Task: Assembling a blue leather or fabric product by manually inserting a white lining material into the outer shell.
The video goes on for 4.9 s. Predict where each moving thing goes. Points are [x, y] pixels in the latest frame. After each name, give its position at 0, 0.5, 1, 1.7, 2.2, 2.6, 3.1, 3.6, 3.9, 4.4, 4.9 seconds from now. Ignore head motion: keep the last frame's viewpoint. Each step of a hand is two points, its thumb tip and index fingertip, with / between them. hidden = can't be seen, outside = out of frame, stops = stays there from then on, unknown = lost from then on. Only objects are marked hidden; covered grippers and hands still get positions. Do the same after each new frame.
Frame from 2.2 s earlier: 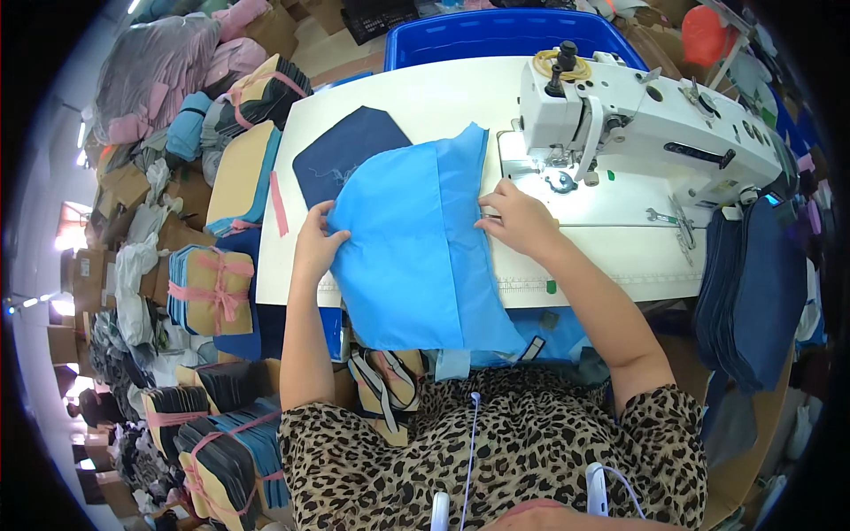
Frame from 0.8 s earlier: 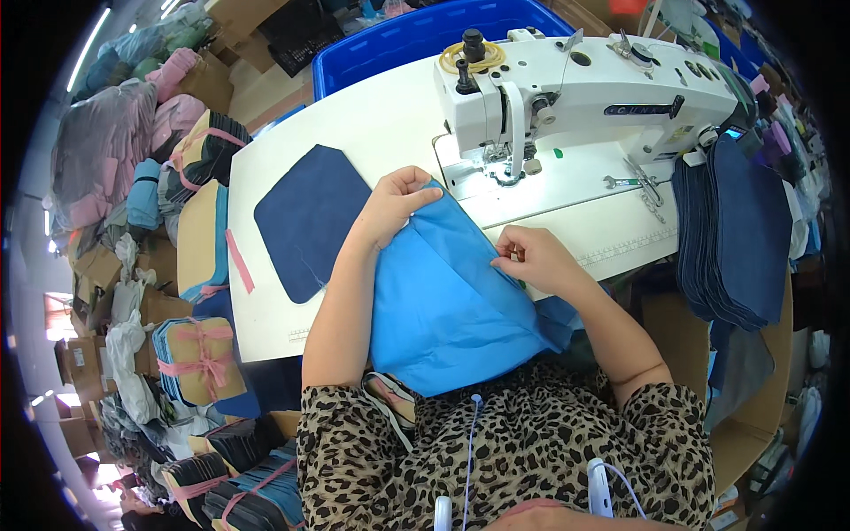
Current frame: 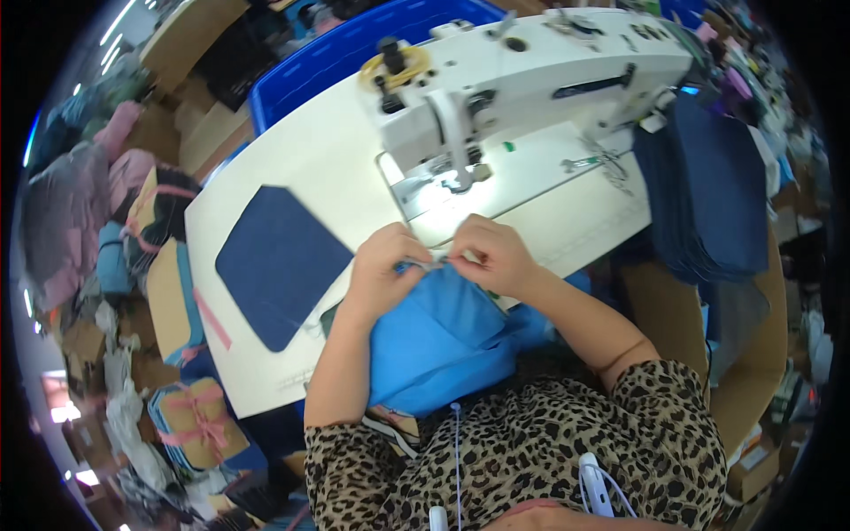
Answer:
small orange-handled seam ripper: [467, 255] hidden hidden [460, 242] [454, 243] [453, 246] [463, 243] [462, 246] [462, 238] [465, 240] [461, 246]
left hand: [423, 263]/[422, 256] [432, 288]/[428, 286] [427, 265]/[426, 254] [436, 255]/[438, 247] [427, 251]/[434, 249] [429, 252]/[436, 249] [428, 251]/[438, 247] [433, 253]/[439, 251] [436, 253]/[442, 251] stops
right hand: [452, 263]/[455, 255] [461, 276]/[446, 274] [446, 259]/[450, 253] [467, 244]/[457, 240] [464, 245]/[454, 239] [462, 248]/[453, 243] [460, 246]/[450, 243] [453, 249]/[441, 243] [463, 240]/[451, 231] [475, 244]/[464, 241] [474, 248]/[462, 245]

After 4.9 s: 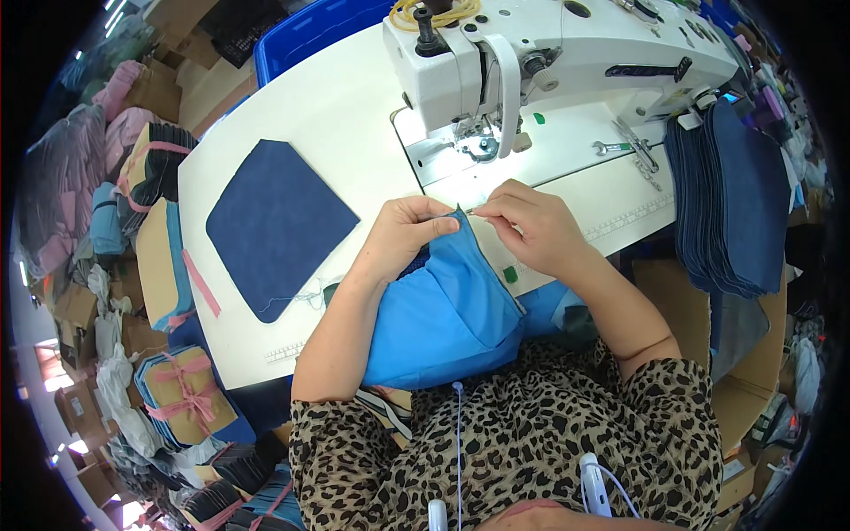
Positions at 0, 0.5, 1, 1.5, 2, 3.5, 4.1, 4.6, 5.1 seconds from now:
small orange-handled seam ripper: [481, 215] [477, 217] [474, 216] [475, 218] [478, 220] [483, 224] [481, 226] [493, 202] [489, 219]
right hand: [494, 220]/[482, 215] [492, 221]/[480, 217] [493, 223]/[483, 218] [493, 224]/[485, 219] [491, 223]/[479, 219] [496, 225]/[484, 221] [490, 227]/[482, 224] [496, 203]/[491, 198] [475, 237]/[479, 221]

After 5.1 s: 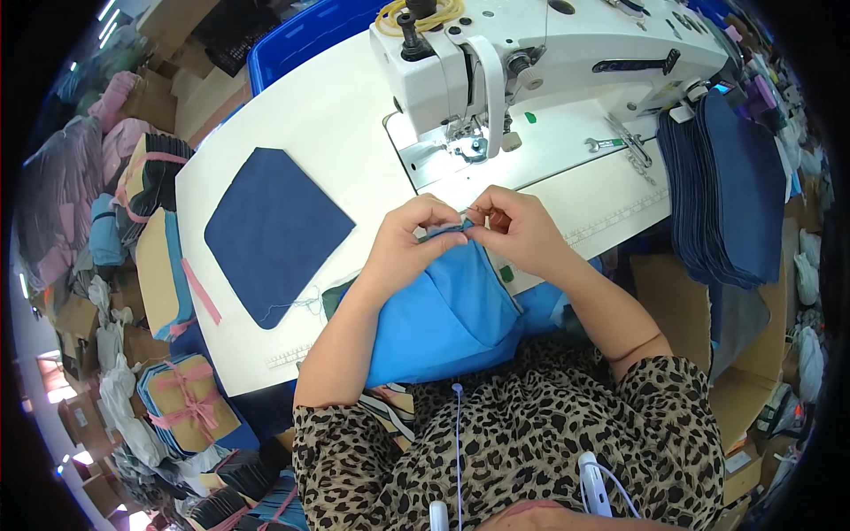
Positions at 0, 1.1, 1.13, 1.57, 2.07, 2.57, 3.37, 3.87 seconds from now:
bright blue lined fabric piece: [442, 319] [457, 326] stops
small orange-handled seam ripper: [483, 220] [505, 257] [505, 257] [498, 261] [514, 248] [500, 262] [513, 262] [515, 268]
left hand: [459, 231]/[459, 222] [461, 272]/[469, 266] stops
right hand: [470, 239]/[473, 223] [515, 262]/[506, 253] [516, 261]/[508, 252] [508, 266]/[503, 259] [514, 257]/[509, 249] [514, 263]/[504, 259] [517, 266]/[511, 259] [514, 275]/[509, 268]

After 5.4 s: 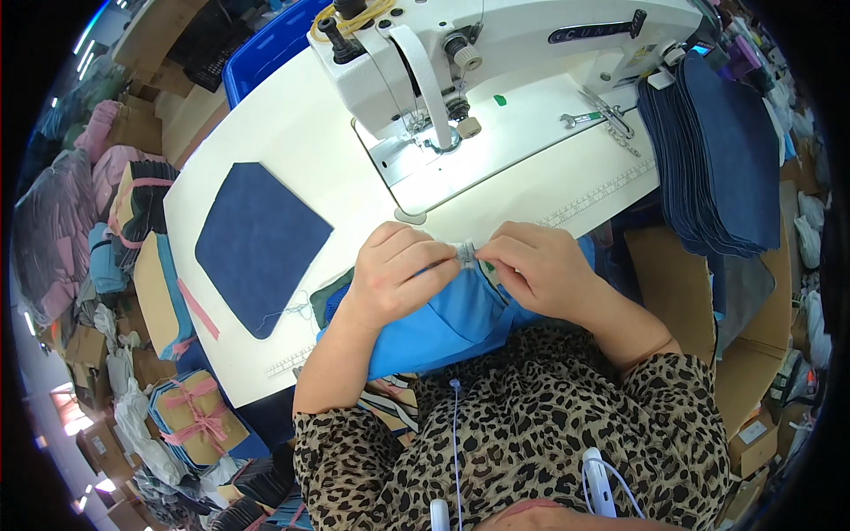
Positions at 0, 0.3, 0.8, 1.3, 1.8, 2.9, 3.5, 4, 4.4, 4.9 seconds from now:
bright blue lined fabric piece: [445, 324] [445, 324] [442, 324] [443, 324] [443, 324] [441, 324] [446, 325] [445, 320] [412, 310] [422, 298]
small orange-handled seam ripper: [481, 259] [480, 261] [494, 255] [487, 262] [485, 261] [541, 252] [506, 223] hidden hidden hidden
left hand: [450, 266]/[452, 264] [449, 265]/[451, 260] [447, 268]/[451, 262] [447, 270]/[453, 263] [448, 266]/[453, 262] [446, 261]/[450, 259] [447, 271]/[453, 271] [437, 261]/[432, 256] [335, 220]/[321, 222] [378, 216]/[364, 217]
right hand: [496, 265]/[487, 257] [491, 264]/[482, 257] [499, 258]/[491, 254] [495, 262]/[489, 258] [495, 262]/[489, 258] [549, 190]/[542, 194] [471, 244]/[471, 246] [472, 244]/[480, 251] [477, 269]/[483, 273] [473, 265]/[484, 263]

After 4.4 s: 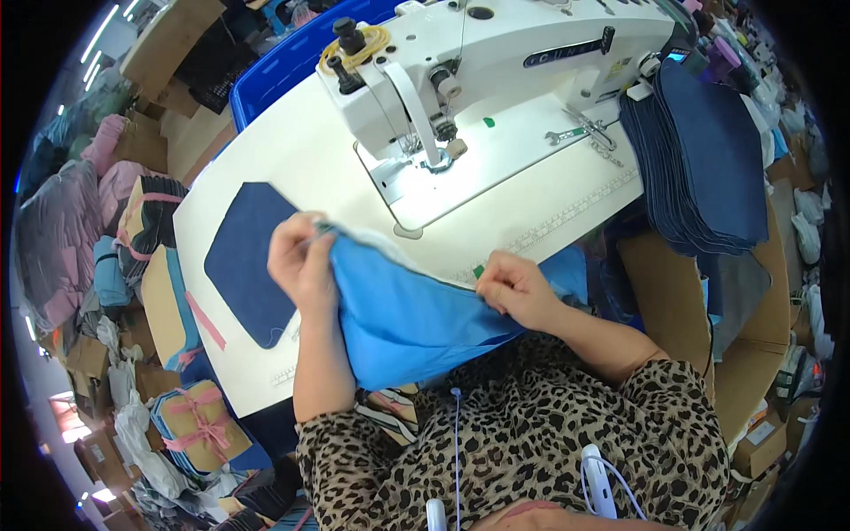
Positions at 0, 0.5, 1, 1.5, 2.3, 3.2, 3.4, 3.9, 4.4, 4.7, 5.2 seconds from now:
bright blue lined fabric piece: [414, 319] [424, 307] [440, 319] [456, 323] [458, 324] [461, 319] [465, 320] [469, 318] [463, 317] [474, 320] [462, 325]
small orange-handled seam ripper: hidden hidden [441, 257] [451, 262] [461, 271] [472, 263] [472, 261] [472, 257] [476, 260] [471, 260] [475, 271]
left hand: [341, 233]/[328, 235] [381, 229]/[369, 230] [406, 245]/[390, 236] [423, 262]/[398, 255] [414, 272]/[392, 264] [428, 288]/[416, 286] [424, 297]/[431, 288] [445, 296]/[432, 266] [448, 303]/[414, 271] [447, 304]/[450, 292] [426, 292]/[426, 276]
right hand: [476, 279]/[482, 283] [472, 275]/[483, 273] [437, 265]/[435, 256] [442, 269]/[444, 264] [448, 287]/[443, 267] [449, 272]/[450, 267] [449, 269]/[450, 267] [448, 269]/[450, 266] [448, 270]/[455, 267] [450, 268]/[454, 267] [448, 275]/[452, 272]

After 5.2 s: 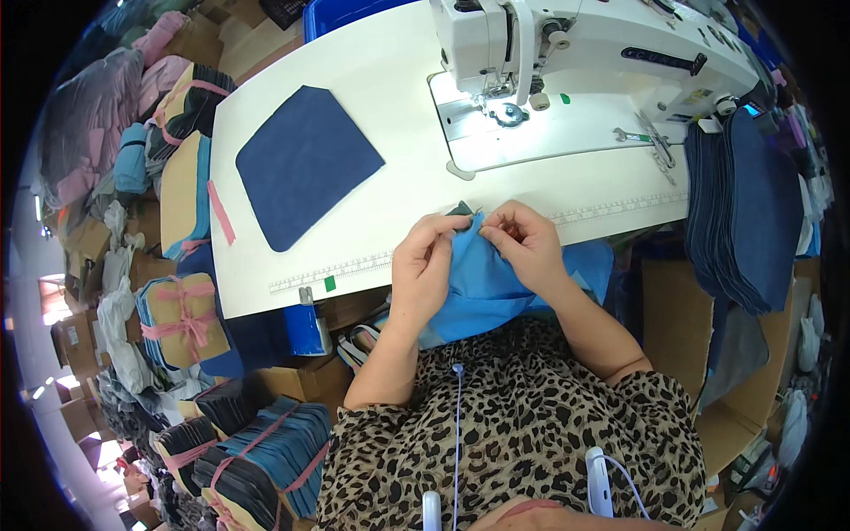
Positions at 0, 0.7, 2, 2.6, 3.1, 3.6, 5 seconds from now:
bright blue lined fabric piece: [482, 285] [475, 288] [476, 291] [450, 270] [464, 277] [462, 278] [472, 286]
small orange-handled seam ripper: [512, 235] [515, 253] hidden hidden hidden [506, 258] [515, 276]
left hand: [457, 240]/[463, 224] [456, 226]/[454, 227] [476, 250]/[433, 188] [414, 228]/[392, 210] [431, 248]/[421, 224] [462, 284]/[431, 218] [457, 319]/[463, 306]
right hand: [483, 232]/[488, 230] [494, 255]/[497, 255] [499, 226]/[504, 231] [539, 247]/[543, 241] [491, 263]/[489, 244] [494, 263]/[501, 256] [491, 284]/[486, 275]

